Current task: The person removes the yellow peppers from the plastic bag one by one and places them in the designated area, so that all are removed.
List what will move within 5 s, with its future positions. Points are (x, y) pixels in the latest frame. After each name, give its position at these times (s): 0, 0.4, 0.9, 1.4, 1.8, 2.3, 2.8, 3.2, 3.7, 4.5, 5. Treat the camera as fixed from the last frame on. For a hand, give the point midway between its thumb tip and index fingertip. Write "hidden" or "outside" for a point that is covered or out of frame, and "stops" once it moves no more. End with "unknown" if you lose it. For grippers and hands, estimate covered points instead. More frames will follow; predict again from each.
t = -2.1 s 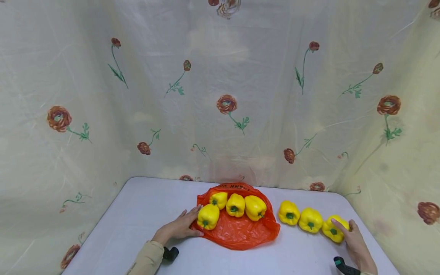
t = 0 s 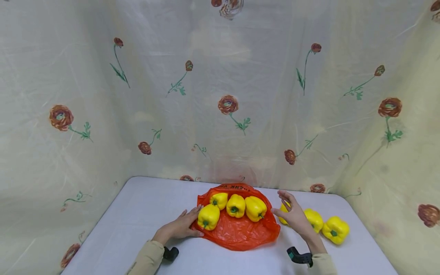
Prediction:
right hand: (276, 195) (262, 200) (251, 206) (242, 208) (232, 206) (222, 206) (218, 208) stops

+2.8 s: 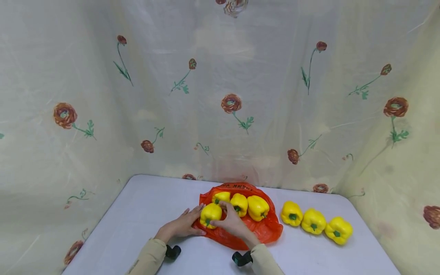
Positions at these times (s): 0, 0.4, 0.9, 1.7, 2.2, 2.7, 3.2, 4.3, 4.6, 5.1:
yellow bell pepper: (211, 215) (211, 216) (211, 216) (211, 215) (213, 216) (222, 219) (237, 224) (273, 229) (281, 229) (290, 232)
right hand: (220, 207) (220, 206) (219, 208) (220, 208) (221, 207) (229, 210) (242, 214) (277, 219) (284, 220) (293, 223)

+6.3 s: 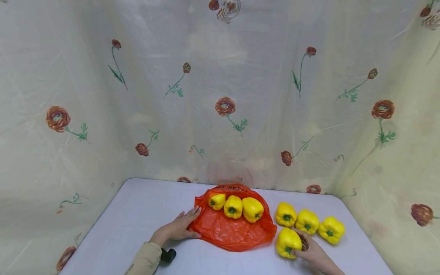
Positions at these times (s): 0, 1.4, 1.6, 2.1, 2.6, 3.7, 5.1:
right hand: (292, 233) (291, 229) (291, 226) (292, 217) (284, 212) (266, 199) (255, 200)

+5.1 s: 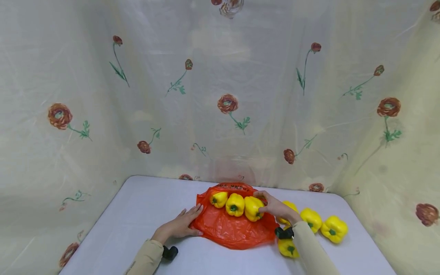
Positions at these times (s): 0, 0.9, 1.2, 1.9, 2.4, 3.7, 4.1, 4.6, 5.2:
yellow bell pepper: (254, 209) (253, 211) (254, 211) (256, 208) (258, 207) (292, 218) (310, 224) (318, 234) (315, 244)
right hand: (257, 198) (255, 202) (255, 202) (257, 201) (259, 199) (292, 209) (308, 214) (316, 224) (312, 232)

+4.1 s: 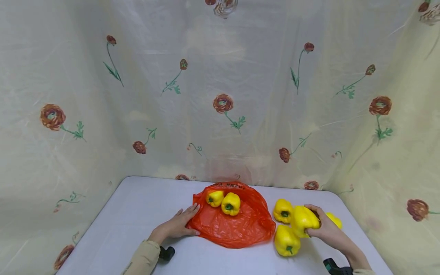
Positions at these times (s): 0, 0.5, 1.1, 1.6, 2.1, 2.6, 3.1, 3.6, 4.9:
yellow bell pepper: (305, 222) (313, 231) (310, 241) stops
right hand: (303, 212) (311, 221) (307, 229) (307, 229) (307, 226) (306, 224) (300, 214) (277, 201) (242, 191)

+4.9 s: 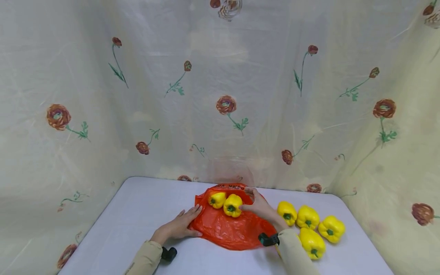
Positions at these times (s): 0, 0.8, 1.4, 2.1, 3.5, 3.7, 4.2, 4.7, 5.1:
yellow bell pepper: (233, 205) (233, 206) (232, 209) (234, 209) (283, 224) (296, 228) (330, 241) (341, 249) (338, 254)
right hand: (245, 193) (239, 197) (237, 203) (239, 203) (285, 216) (298, 220) (329, 231) (339, 238) (336, 245)

